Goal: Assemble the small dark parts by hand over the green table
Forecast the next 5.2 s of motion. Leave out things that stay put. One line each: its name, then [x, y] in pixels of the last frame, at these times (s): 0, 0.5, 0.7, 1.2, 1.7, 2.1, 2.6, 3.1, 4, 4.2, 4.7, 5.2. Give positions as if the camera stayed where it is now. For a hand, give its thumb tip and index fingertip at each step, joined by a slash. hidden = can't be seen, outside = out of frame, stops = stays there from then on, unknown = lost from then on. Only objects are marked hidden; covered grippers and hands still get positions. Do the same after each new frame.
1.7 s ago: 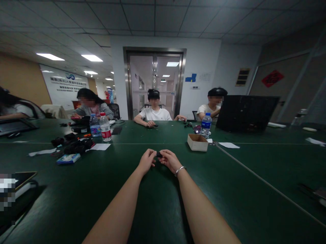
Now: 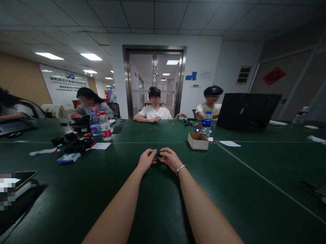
left hand: [157, 151]/[156, 153] [157, 150]/[156, 155] [158, 151]/[156, 152] [158, 154]/[157, 151] [156, 151]/[155, 153] [155, 150]/[155, 148] [154, 149]/[154, 145] [155, 149]/[154, 151] [157, 150]/[155, 153] [158, 151]/[156, 148] [156, 151]/[156, 149] [156, 150]/[155, 150]
right hand: [160, 153]/[162, 151] [160, 154]/[162, 151] [160, 153]/[162, 151] [160, 153]/[162, 151] [158, 156]/[159, 151] [156, 157]/[157, 153] stops

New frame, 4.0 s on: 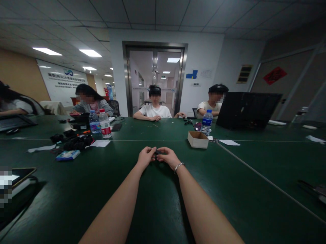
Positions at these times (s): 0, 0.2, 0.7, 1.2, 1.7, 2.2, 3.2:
left hand: [156, 147]/[155, 151] [158, 149]/[156, 146] [156, 149]/[155, 147] [156, 148]/[154, 148] [156, 149]/[155, 150] [155, 148]/[155, 144] [156, 149]/[154, 145]

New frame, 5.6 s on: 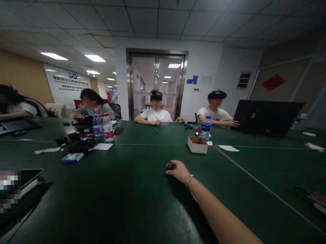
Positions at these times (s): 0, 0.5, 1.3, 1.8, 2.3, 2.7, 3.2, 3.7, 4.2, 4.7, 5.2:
small black part with silver tip: [170, 166] [163, 157] [163, 158] [160, 158] stops
right hand: [167, 173]/[167, 168] [159, 163]/[161, 157] [159, 159]/[159, 156] [160, 162]/[158, 157] [161, 159]/[159, 154] [161, 158]/[161, 153] [160, 155]/[161, 153] stops

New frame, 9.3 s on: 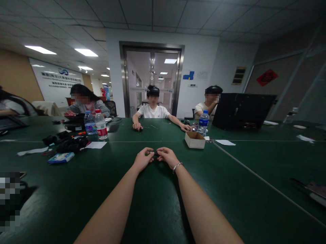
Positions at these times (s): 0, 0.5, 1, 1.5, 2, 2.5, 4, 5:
left hand: [154, 153]/[153, 151] [153, 151]/[152, 154] [154, 151]/[152, 153] [153, 151]/[152, 154] [153, 152]/[155, 149] [153, 149]/[150, 156] [150, 148]/[150, 149] [153, 152]/[153, 152]
right hand: [157, 152]/[157, 151] [157, 157]/[156, 151] [156, 159]/[154, 152] [156, 159]/[154, 152] [156, 158]/[155, 152] [156, 159]/[154, 152] [157, 154]/[155, 151] [157, 154]/[155, 152]

